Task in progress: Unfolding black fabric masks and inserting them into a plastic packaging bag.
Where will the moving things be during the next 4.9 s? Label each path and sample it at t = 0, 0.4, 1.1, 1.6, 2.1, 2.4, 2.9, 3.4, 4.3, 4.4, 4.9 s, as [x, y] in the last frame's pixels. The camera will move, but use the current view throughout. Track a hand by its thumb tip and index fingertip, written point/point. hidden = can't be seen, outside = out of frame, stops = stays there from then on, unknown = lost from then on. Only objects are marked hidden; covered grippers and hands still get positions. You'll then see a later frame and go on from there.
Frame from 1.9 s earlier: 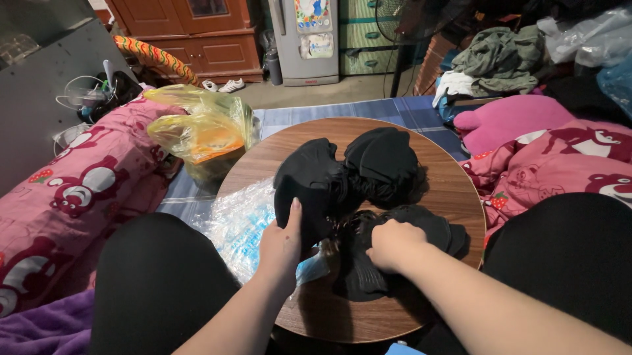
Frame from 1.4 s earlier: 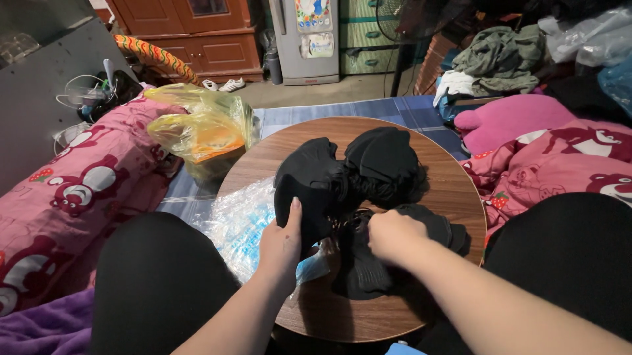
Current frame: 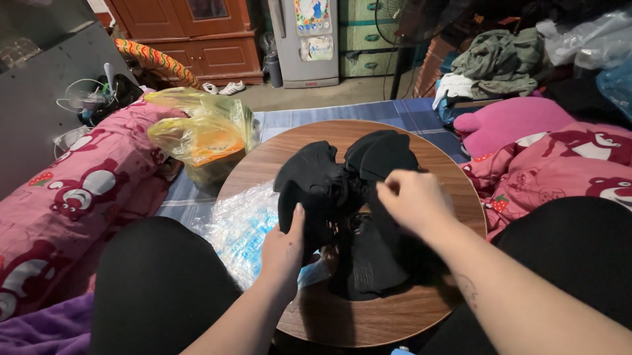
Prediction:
stack of black fabric masks: [303, 214] [316, 220] [313, 222] [337, 232] [335, 229] [331, 229] [329, 227] [321, 213] [355, 218] stops
black fabric mask: [393, 225] [345, 233] [363, 200] [345, 230] hidden hidden hidden hidden hidden hidden hidden
left hand: [300, 204]/[313, 220] [325, 210]/[332, 235] [316, 203]/[342, 221] [291, 197]/[347, 209] [337, 213]/[348, 232] [342, 220]/[346, 235] [341, 225]/[335, 249] [308, 197]/[314, 227] [301, 258]/[281, 254] [308, 265]/[282, 255] [318, 272]/[290, 282]
right hand: [378, 187]/[384, 195] [330, 203]/[333, 215] [369, 173]/[373, 182] [339, 209]/[348, 203] [341, 202]/[340, 195] [340, 210]/[337, 184] [332, 217]/[323, 188] [369, 221]/[364, 209] [359, 194]/[355, 205] [359, 194]/[361, 208] [358, 196]/[359, 210]

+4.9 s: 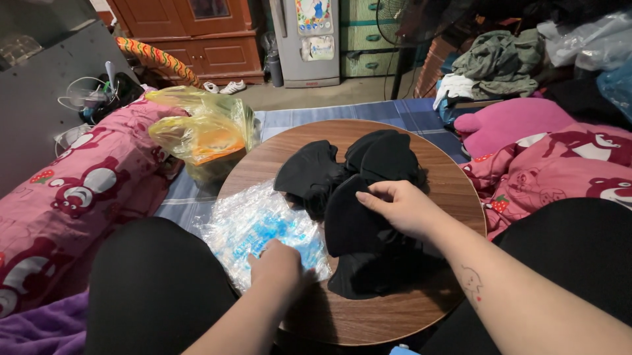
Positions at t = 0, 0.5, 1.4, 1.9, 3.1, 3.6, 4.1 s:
stack of black fabric masks: [355, 219] [356, 219] [359, 236] [374, 185] [334, 226] [346, 246] [364, 219]
clear plastic packaging bag: [269, 235] [274, 239] [330, 205] [353, 186] [315, 194] [321, 195] [315, 185]
left hand: [317, 270]/[290, 280] [298, 283]/[304, 279] [356, 249]/[356, 237] [309, 210]/[363, 232] [312, 203]/[318, 189] [319, 206]/[321, 190] [333, 214]/[336, 192]
right hand: [358, 195]/[358, 209] [358, 196]/[363, 211] [353, 203]/[342, 208] [389, 157]/[373, 161] [338, 222]/[334, 217] [344, 218]/[344, 222] [357, 183]/[356, 195]

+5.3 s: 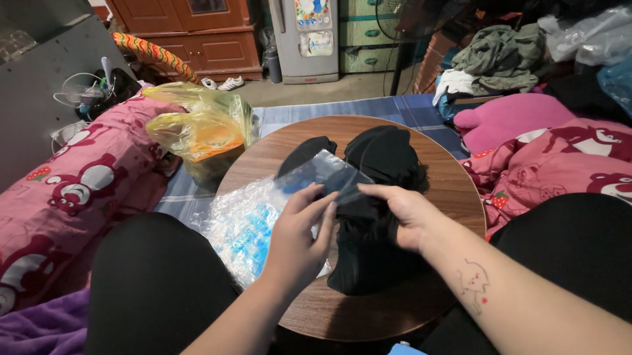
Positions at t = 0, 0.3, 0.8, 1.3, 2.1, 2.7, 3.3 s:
stack of black fabric masks: [365, 212] [361, 225] [355, 220] [330, 202] [358, 234] [316, 185] [349, 201]
clear plastic packaging bag: [316, 185] [324, 190] [318, 193] [335, 199] [371, 224] [326, 173] [355, 184]
left hand: [334, 208]/[337, 192] [351, 221]/[354, 203] [342, 214]/[352, 202] [373, 231]/[382, 221] [319, 201]/[327, 214] [284, 182]/[301, 179] [293, 192]/[307, 196]
right hand: [354, 192]/[351, 195] [352, 195]/[352, 198] [348, 203]/[347, 205] [347, 206]/[350, 203] [344, 230]/[345, 215] [376, 209]/[375, 182] [373, 178]/[373, 170]

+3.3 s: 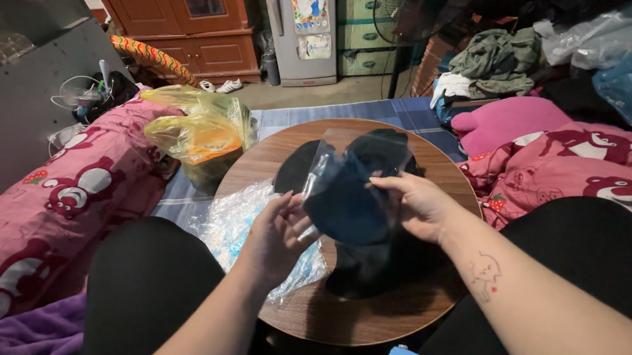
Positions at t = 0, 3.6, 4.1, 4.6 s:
left hand: [292, 196]/[306, 200] [314, 219]/[326, 228] [321, 234]/[327, 238] [315, 245]/[323, 244]

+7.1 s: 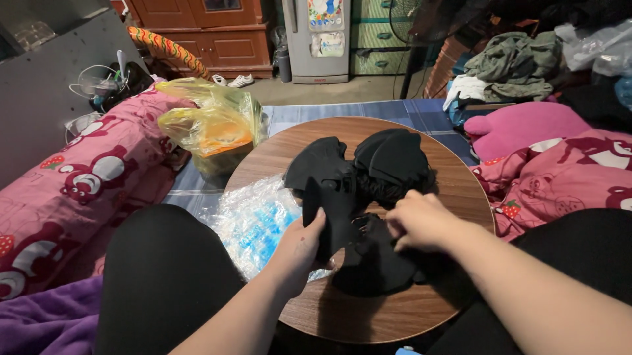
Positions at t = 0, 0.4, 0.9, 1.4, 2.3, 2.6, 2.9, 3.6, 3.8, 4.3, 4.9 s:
black fabric mask: [328, 215] [336, 227] [336, 236] [348, 235] [352, 230] [350, 229] [326, 213] [309, 207] stops
black fabric mask: [380, 254] [401, 230] [360, 238] [361, 233] [358, 232] hidden hidden hidden hidden hidden hidden
black fabric mask: hidden hidden hidden hidden hidden hidden [387, 263] [379, 261] [385, 256] [417, 213] [403, 230]
left hand: [324, 205]/[338, 225] [338, 221]/[342, 236] [315, 194]/[361, 224] [347, 212]/[363, 215] [347, 213]/[361, 226] [344, 219]/[352, 239] [308, 204]/[321, 226] [295, 207]/[309, 224] [297, 206]/[309, 221] stops
right hand: [396, 252]/[398, 236] [381, 189]/[388, 200] [359, 202]/[361, 195] [359, 200]/[364, 201] [356, 207]/[354, 202] [356, 235]/[350, 215] [372, 219]/[371, 204] [398, 283]/[360, 250] [390, 264]/[363, 245] [389, 198]/[405, 184] [392, 200]/[399, 187]

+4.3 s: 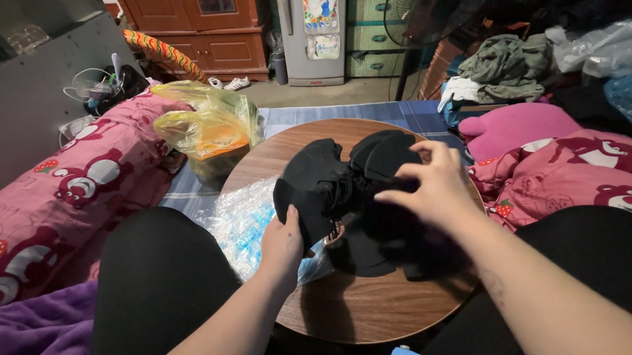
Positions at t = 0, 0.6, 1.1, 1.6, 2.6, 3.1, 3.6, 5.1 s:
black fabric mask: [301, 209] [304, 212] [311, 217] [315, 219] [337, 226] [339, 226] [344, 237] [319, 215]
black fabric mask: [410, 212] [397, 230] [393, 255] [394, 222] [349, 226] [346, 228] hidden hidden
black fabric mask: hidden hidden hidden [399, 268] [399, 268] [399, 268] [399, 268] [392, 255]
left hand: [290, 206]/[300, 219] [294, 207]/[303, 219] [300, 211]/[315, 222] [306, 214]/[322, 222] [343, 211]/[356, 228] [346, 216]/[355, 228] [349, 224]/[352, 253] [308, 200]/[323, 224]
right hand: [383, 198]/[399, 184] [386, 200]/[393, 187] [381, 254]/[393, 221] [390, 204]/[397, 201] [351, 207]/[358, 203] [348, 210]/[346, 199] [342, 223]/[335, 208] [394, 237]/[405, 227]

